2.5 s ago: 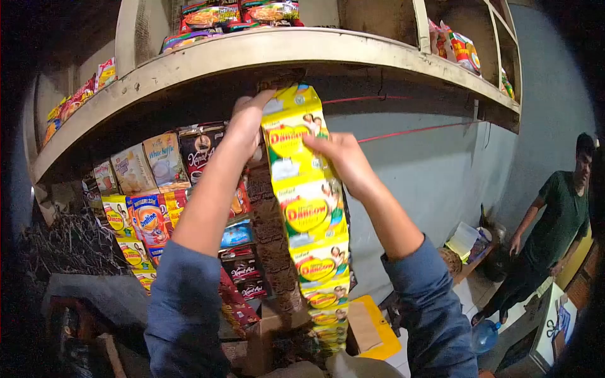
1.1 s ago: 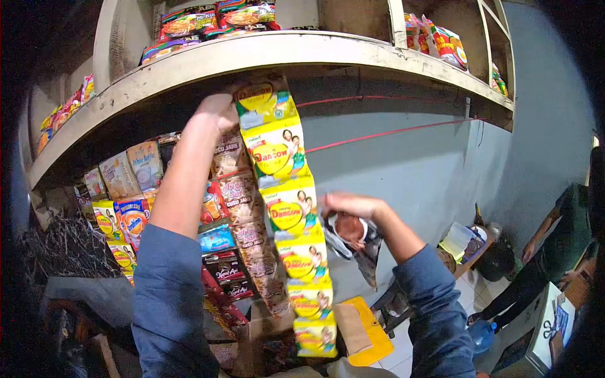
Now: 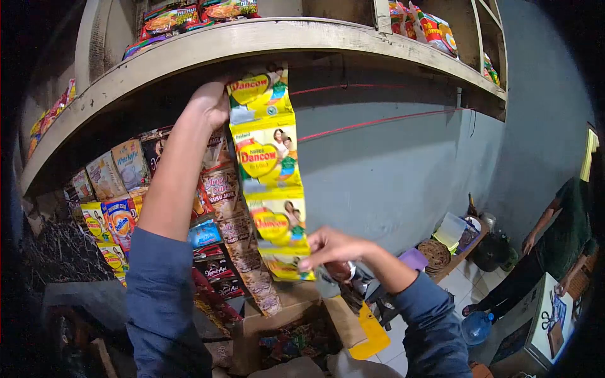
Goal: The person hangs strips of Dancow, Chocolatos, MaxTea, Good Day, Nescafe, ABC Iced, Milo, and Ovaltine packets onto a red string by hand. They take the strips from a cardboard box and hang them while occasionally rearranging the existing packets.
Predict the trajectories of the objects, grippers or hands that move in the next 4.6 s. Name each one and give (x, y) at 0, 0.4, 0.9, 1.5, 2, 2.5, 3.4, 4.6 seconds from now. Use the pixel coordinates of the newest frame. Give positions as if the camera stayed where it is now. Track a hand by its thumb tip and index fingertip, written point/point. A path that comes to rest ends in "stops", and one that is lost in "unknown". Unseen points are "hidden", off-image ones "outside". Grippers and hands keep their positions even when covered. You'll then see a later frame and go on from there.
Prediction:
yellow Dancow instant milk sachet strip: (269, 175) (266, 175) (287, 127) (289, 113) (265, 193) (267, 179) (271, 197) (273, 196)
black Chocolatos sachet strip: (340, 276) (329, 302) (416, 155) (394, 175) (390, 181) (389, 193) (392, 206) (325, 216)
left hand: (232, 70)/(245, 69) (208, 59)/(213, 59) (211, 92)/(211, 83) (224, 92)/(221, 78) (246, 78)/(257, 74) (254, 107)/(239, 97) (234, 117)/(232, 117) (263, 135)/(284, 136)
right hand: (301, 265)/(299, 262) (296, 255)/(311, 260) (408, 110)/(401, 99) (379, 115)/(388, 120) (371, 124)/(375, 125) (369, 131)/(371, 129) (374, 139)/(378, 124) (320, 174)/(312, 140)

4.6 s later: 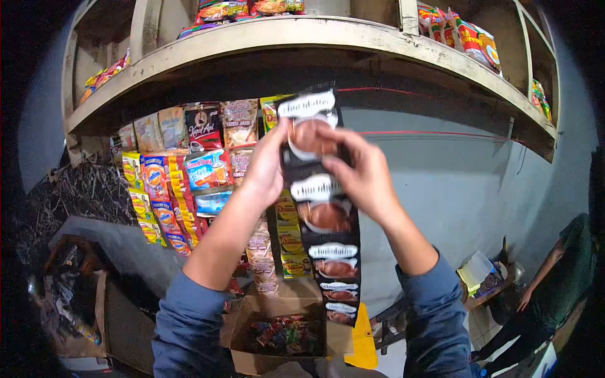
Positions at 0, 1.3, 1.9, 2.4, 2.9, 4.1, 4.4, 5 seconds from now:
black Chocolatos sachet strip: (324, 208) (370, 93) (331, 150) (347, 162) (341, 155) (340, 164) stops
left hand: (281, 120)/(304, 125) (300, 58)/(307, 55) (321, 90)/(312, 83) (321, 90)/(313, 87) (316, 106)/(319, 89) (266, 344)/(263, 337) (269, 341)/(266, 331) (273, 341)/(272, 337)
right hand: (327, 165)/(324, 131) (434, 119)/(432, 117) (363, 111)/(368, 115) (352, 116)/(365, 117) (356, 131)/(368, 115) (311, 336)/(317, 327) (309, 342)/(313, 338) (303, 345)/(311, 340)

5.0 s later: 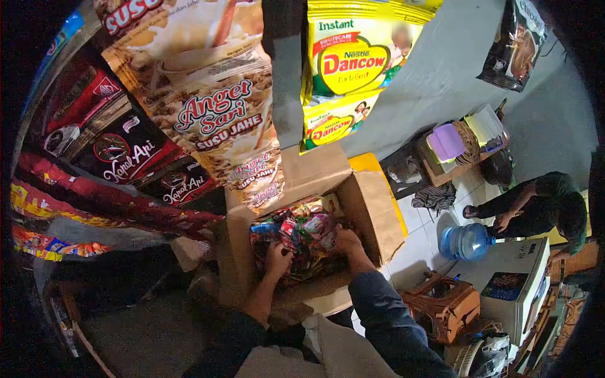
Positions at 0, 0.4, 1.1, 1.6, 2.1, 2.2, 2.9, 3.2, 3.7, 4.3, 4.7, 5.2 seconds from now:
pale yellow MaxTea sachet strip: hidden hidden hidden (339, 202) (353, 288) (352, 295) (344, 300) (359, 295) (439, 267) (552, 226) (541, 209) hidden
red and black Kapal Api small sachet strip: hidden hidden hidden (277, 272) (266, 293) (268, 295) (273, 299) (298, 287) (441, 266) hidden hidden hidden
left hand: (293, 251)/(287, 243) (295, 255)/(286, 244) (294, 254)/(289, 247) (280, 273)/(288, 269) (269, 302)/(275, 261) (278, 301)/(277, 256) (279, 297)/(280, 261) (298, 276)/(305, 255) (437, 307)/(434, 229) unknown
right hand: (333, 241)/(337, 229) (323, 224)/(329, 221) (326, 217)/(327, 219) (340, 217)/(334, 211) (373, 278)/(383, 246) (365, 286)/(381, 245) (353, 291)/(345, 271) (383, 280)/(355, 266) (474, 251)/(446, 238) (577, 234)/(558, 158) (585, 155)/(536, 92) unknown

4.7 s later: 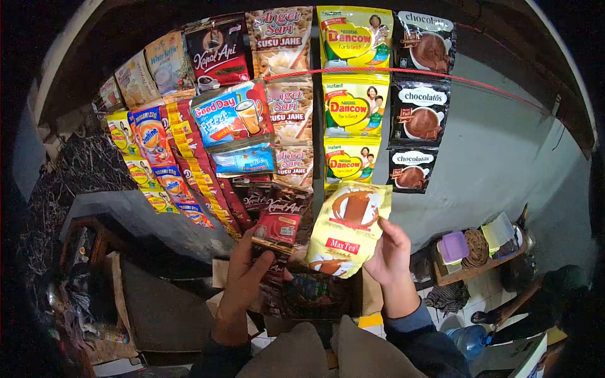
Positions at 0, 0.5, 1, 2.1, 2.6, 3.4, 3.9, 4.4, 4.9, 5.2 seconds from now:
pale yellow MaxTea sachet strip: (350, 230) (366, 178) (365, 156) (369, 128) (366, 120) (364, 113) stops
red and black Kapal Api small sachet strip: (278, 236) (254, 228) (270, 259) (325, 242) (323, 231) (304, 246) (263, 236) (183, 225) (193, 229) (191, 239)
orange and blue Ovaltine sachet strip: (164, 170) (164, 170) (164, 170) (164, 170) (164, 170) (164, 170) (164, 170) (164, 170) (166, 168) (153, 175)
yellow Dancow Cokelat short sachet strip: (137, 165) (137, 165) (137, 165) (137, 165) (137, 165) (137, 165) (137, 165) (137, 165) (127, 160) (121, 159)
left hand: (269, 249)/(267, 222) (242, 235)/(219, 198) (286, 220)/(301, 208) (330, 147)/(349, 154) (330, 136)/(347, 141) (307, 257)/(299, 228) (266, 276)/(271, 257) (201, 250)/(205, 237) (158, 127)/(144, 106) (148, 130)/(139, 109)
right hand: (386, 217)/(360, 203) (386, 173)/(380, 146) (387, 108)/(388, 73) (361, 57)/(390, 52) (373, 75)/(390, 72) (327, 215)/(307, 187) (281, 181)/(239, 152) (205, 174)/(168, 149) (211, 191)/(178, 168) (209, 207)/(179, 185)

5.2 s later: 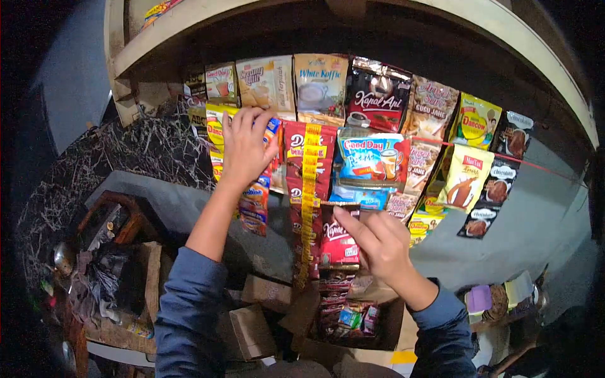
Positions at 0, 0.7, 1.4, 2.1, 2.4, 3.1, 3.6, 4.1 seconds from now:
red and black Kapal Api small sachet strip: (338, 260) (250, 178) (278, 159) (251, 170) (260, 170) (264, 176) (264, 180) (280, 189)
orange and blue Ovaltine sachet strip: (257, 184) (211, 167) (219, 171) stops
yellow Dancow Cokelat short sachet strip: (217, 156) (180, 151) (185, 151) stops
left hand: (274, 138)/(270, 114) (227, 140)/(218, 117) (274, 182)/(265, 164) (235, 107)/(247, 99) (265, 103)/(259, 97) (272, 103)/(261, 103) (260, 94)/(260, 98) (255, 214)/(251, 202)
right hand: (358, 234)/(344, 209) (296, 104)/(289, 93) (300, 104)/(303, 104) (290, 112)/(290, 110) (286, 103)/(290, 97) (270, 146)/(289, 143) (272, 114)/(296, 116) (280, 241)/(294, 235)

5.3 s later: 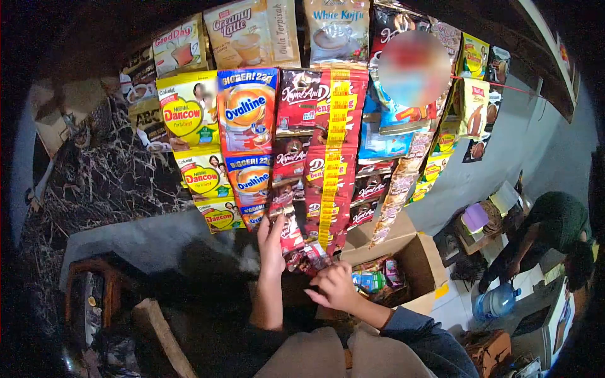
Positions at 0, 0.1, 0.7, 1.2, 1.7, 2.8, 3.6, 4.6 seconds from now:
red and black Kapal Api small sachet strip: (291, 170) (296, 169) (311, 167) (326, 169) (297, 148) (289, 168) stops
orange and blue Ovaltine sachet strip: (249, 151) (249, 151) (249, 151) (265, 166) (223, 158) (229, 152) stops
yellow Dancow Cokelat short sachet strip: (200, 156) (200, 156) (200, 156) (196, 151) (158, 153) (204, 182) stops
blue drink sachet: (363, 281) (363, 281) (363, 281) (363, 281) (363, 281) (363, 281) (357, 273) (382, 258)
green Milo sachet: (378, 280) (378, 280) (378, 280) (378, 280) (378, 280) (378, 280) (375, 277) (401, 279)
left hand: (281, 216)/(282, 209) (287, 218)/(289, 210) (308, 230)/(307, 230) (273, 86)/(275, 61) (233, 84)/(214, 65) (323, 256)/(304, 243) (376, 283)/(375, 279) (368, 266)/(366, 266)
right hand: (309, 291)/(315, 283) (312, 275)/(320, 262) (321, 202)/(329, 184) (330, 92)/(345, 92) (275, 44)/(297, 54) (372, 279)/(374, 264) (378, 284)/(379, 281) (412, 278)/(412, 274)

